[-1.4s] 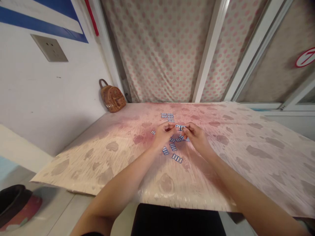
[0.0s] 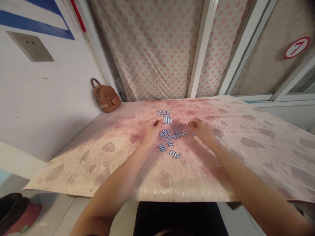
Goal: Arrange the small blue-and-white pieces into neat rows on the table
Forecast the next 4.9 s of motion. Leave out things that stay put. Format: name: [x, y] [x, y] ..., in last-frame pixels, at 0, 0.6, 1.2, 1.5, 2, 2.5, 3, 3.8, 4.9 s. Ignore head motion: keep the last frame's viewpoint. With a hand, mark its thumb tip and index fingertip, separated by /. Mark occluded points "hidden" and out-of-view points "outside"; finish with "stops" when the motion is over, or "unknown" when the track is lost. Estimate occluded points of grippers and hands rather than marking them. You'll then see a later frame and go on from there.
blue-and-white label strip: [168, 121] [166, 120] [170, 123] [171, 124] [175, 126] [176, 127] [177, 126] [176, 124] [170, 122]
blue-and-white label strip: [184, 134] [183, 131] [183, 125] [179, 126] [179, 131] [178, 130] [177, 126] [176, 124] [179, 127]
left hand: [165, 120]/[166, 121] [163, 120]/[164, 120] [166, 122]/[168, 123] [168, 124]/[170, 124] [174, 126]/[175, 127] [176, 126]/[177, 127] [173, 125]/[175, 125] [172, 123]/[174, 124] [167, 122]/[168, 123]
right hand: [190, 125]/[188, 126] [186, 130]/[186, 131] [182, 124]/[183, 126] [181, 125]/[177, 126] [181, 126]/[180, 127] [180, 126]/[178, 128] [176, 128]/[173, 122] [180, 123]/[180, 129] [185, 127]/[182, 127]

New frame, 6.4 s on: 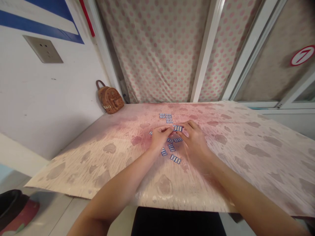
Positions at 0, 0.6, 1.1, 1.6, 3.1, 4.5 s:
blue-and-white label strip: [179, 128] [176, 127] [172, 127] [173, 128] [178, 129] [161, 117]
blue-and-white label strip: [178, 140] [178, 140] [178, 141] [178, 129] [179, 129] hidden
left hand: [175, 127]/[176, 128] [172, 127]/[173, 126] [169, 126]/[170, 126] [170, 127]/[172, 127] [174, 128]/[175, 129] [160, 117]/[158, 118]
right hand: [179, 132]/[177, 129] [181, 131]/[180, 134] [181, 142]/[180, 141] [182, 132]/[180, 138] [180, 133]/[176, 128] [188, 126]/[187, 126]

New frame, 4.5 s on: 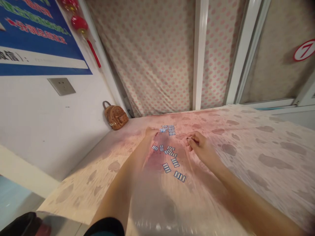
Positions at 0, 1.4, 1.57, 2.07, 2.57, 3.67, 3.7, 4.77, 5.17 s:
blue-and-white label strip: hidden hidden hidden [171, 148] [171, 148] [183, 150] [183, 150] [170, 148] [173, 143]
blue-and-white label strip: hidden hidden hidden [205, 152] hidden [192, 148] [194, 149] [187, 140] [182, 141]
left hand: [162, 130]/[160, 131] [162, 132]/[160, 132] [162, 134]/[161, 134] [171, 150]/[168, 148] [166, 144]/[166, 143] [178, 151]/[179, 152] [178, 151]/[178, 152] [168, 147]/[167, 146] [171, 142]/[172, 143]
right hand: [188, 139]/[187, 139] [189, 140]/[187, 139] [193, 138]/[191, 137] [203, 138]/[201, 138] unknown

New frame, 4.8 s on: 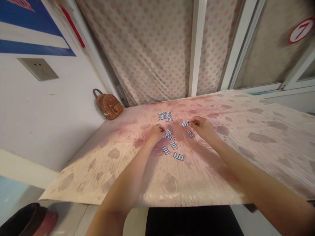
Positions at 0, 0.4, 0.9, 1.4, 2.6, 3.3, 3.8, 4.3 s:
blue-and-white label strip: [168, 133] [171, 128] [177, 127] [178, 127] [168, 122] [175, 126] stops
blue-and-white label strip: [185, 124] [180, 125] [178, 127] [178, 127] hidden hidden hidden hidden
blue-and-white label strip: [171, 139] [171, 139] [171, 139] [171, 139] [170, 136] [177, 126] stops
left hand: [166, 132]/[165, 132] [169, 127]/[170, 128] [174, 126]/[176, 126] [176, 126]/[177, 127] [165, 122]/[167, 121] [174, 125]/[175, 123] stops
right hand: [190, 124]/[191, 126] [184, 126]/[186, 129] [182, 127]/[185, 130] [181, 127]/[184, 130] [175, 135]/[174, 137] [181, 127]/[179, 130] [180, 127]/[181, 127] [178, 129]/[175, 124]

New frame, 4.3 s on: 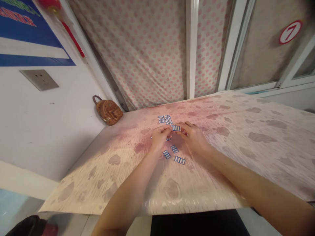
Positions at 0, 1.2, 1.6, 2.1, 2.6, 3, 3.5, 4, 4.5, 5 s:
blue-and-white label strip: [177, 128] [161, 122] [165, 122] [170, 125] [171, 125] [170, 125] [171, 125] [161, 121] stops
blue-and-white label strip: [169, 138] [167, 139] [170, 123] [172, 126] [172, 125] [170, 125] [171, 125] hidden hidden hidden
left hand: [172, 127]/[174, 127] [158, 121]/[159, 121] [162, 123]/[163, 123] [167, 124]/[168, 123] [170, 125]/[170, 124] [167, 123]/[168, 124] [166, 123]/[168, 124] [156, 121]/[158, 121] stops
right hand: [178, 132]/[175, 127] [170, 140]/[171, 139] [174, 125]/[174, 128] [176, 127]/[179, 131] [176, 126]/[179, 131] [172, 128]/[170, 122] [173, 127]/[170, 123] [176, 148]/[173, 146] [177, 145]/[175, 146] [174, 143]/[172, 145]

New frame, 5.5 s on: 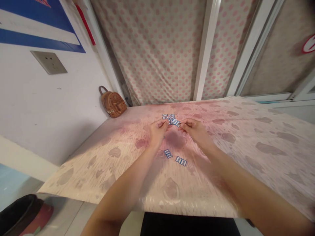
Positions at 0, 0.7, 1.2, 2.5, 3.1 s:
left hand: [169, 121]/[171, 121] [173, 123]/[174, 123] [175, 123]/[175, 123] [174, 124]/[174, 123] [169, 125]/[171, 125]

